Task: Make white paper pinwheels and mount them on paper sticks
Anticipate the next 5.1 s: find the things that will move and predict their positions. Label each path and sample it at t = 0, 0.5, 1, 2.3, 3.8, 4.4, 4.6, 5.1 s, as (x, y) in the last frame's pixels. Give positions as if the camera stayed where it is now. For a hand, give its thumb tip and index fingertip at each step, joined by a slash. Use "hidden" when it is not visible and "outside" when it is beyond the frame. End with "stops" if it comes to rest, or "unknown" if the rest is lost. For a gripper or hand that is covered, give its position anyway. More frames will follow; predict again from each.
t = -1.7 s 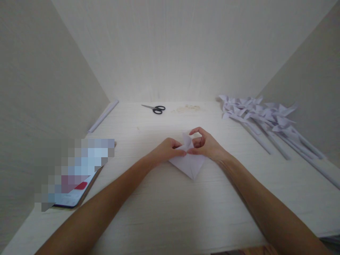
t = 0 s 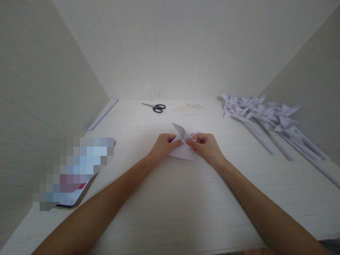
right hand: (186, 140)/(190, 145) (186, 141)/(189, 145) (188, 137)/(200, 127) (196, 135)/(198, 126) (187, 139)/(188, 140) (189, 137)/(188, 141) (187, 138)/(188, 142) (199, 132)/(197, 131)

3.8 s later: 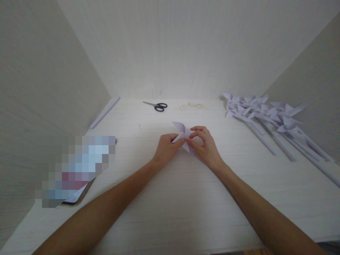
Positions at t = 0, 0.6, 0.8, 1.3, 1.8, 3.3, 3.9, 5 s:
left hand: (185, 139)/(183, 145) (185, 138)/(184, 144) (186, 139)/(184, 145) (183, 136)/(184, 138) (183, 137)/(186, 137) (186, 140)/(186, 144) stops
right hand: (188, 138)/(190, 140) (191, 136)/(190, 140) (189, 137)/(190, 141) (202, 131)/(200, 131) (195, 148)/(195, 142) (188, 140)/(192, 146) stops

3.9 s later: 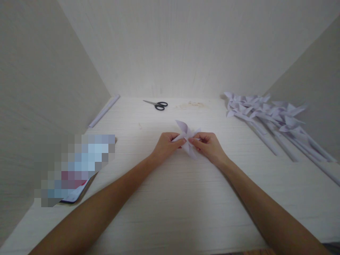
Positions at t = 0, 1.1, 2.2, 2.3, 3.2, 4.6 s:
white paper pinwheel: (187, 139) (187, 138) (189, 136) (189, 136) (171, 150) (177, 126)
small metal pin: (140, 124) (140, 124) (140, 124) (140, 124) (140, 124) (181, 135)
left hand: (187, 139)/(186, 144) (186, 139)/(186, 144) (187, 138)/(187, 142) (187, 138)/(188, 141) (165, 149)/(173, 144) (176, 130)/(174, 137)
right hand: (189, 139)/(194, 146) (189, 139)/(192, 145) (190, 137)/(205, 124) (190, 137)/(206, 124) unknown

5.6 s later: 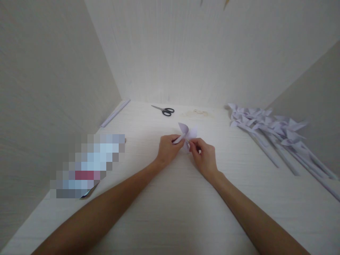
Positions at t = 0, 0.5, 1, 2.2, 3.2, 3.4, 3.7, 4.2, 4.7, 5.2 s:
left hand: (184, 139)/(185, 143) (184, 139)/(188, 141) (186, 141)/(189, 140) (187, 141)/(190, 141) (187, 142)/(191, 140) (187, 140)/(190, 140) (185, 139)/(188, 138) (187, 140)/(190, 138) (188, 142)/(191, 140) (186, 140)/(189, 138)

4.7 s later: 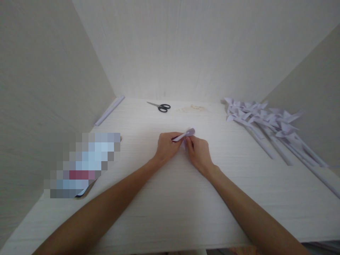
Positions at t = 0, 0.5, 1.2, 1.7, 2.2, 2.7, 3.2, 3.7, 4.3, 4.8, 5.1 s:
left hand: (185, 137)/(188, 135) (182, 135)/(185, 133) (184, 136)/(188, 135) (186, 137)/(188, 137) (186, 134)/(186, 132) (184, 134)/(188, 132) (186, 138)/(189, 136) (185, 134)/(185, 140) (188, 145)/(191, 135) (188, 141)/(189, 136) (188, 142)/(189, 138)
right hand: (187, 137)/(185, 144) (187, 138)/(187, 140) (186, 138)/(185, 140) (187, 138)/(185, 139) (193, 133)/(190, 133) (190, 136)/(190, 132) (190, 137)/(189, 134) (188, 138)/(187, 136) (192, 134)/(192, 134) (190, 136)/(189, 136) (191, 136)/(189, 136)

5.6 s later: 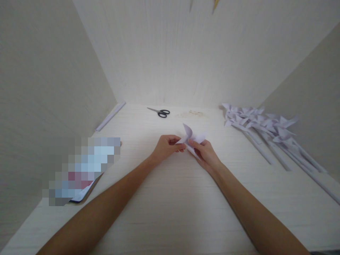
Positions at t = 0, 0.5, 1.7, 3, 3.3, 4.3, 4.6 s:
white paper pinwheel: (190, 140) (190, 140) (195, 137) (203, 137) (199, 139) (195, 139) (194, 140)
rolled white paper stick: (111, 116) (111, 116) hidden (176, 170) (176, 177) (168, 177) (168, 177)
left hand: (187, 146)/(186, 144) (186, 144)/(185, 143) (125, 106)/(126, 105) (186, 148)/(188, 141) (186, 153)/(186, 142) (184, 146)/(187, 139) (184, 146)/(187, 139)
right hand: (188, 141)/(188, 140) (189, 139)/(190, 137) (194, 135)/(193, 136) (204, 136)/(203, 136) (198, 140)/(196, 138) (194, 140)/(193, 139) (193, 140)/(192, 139)

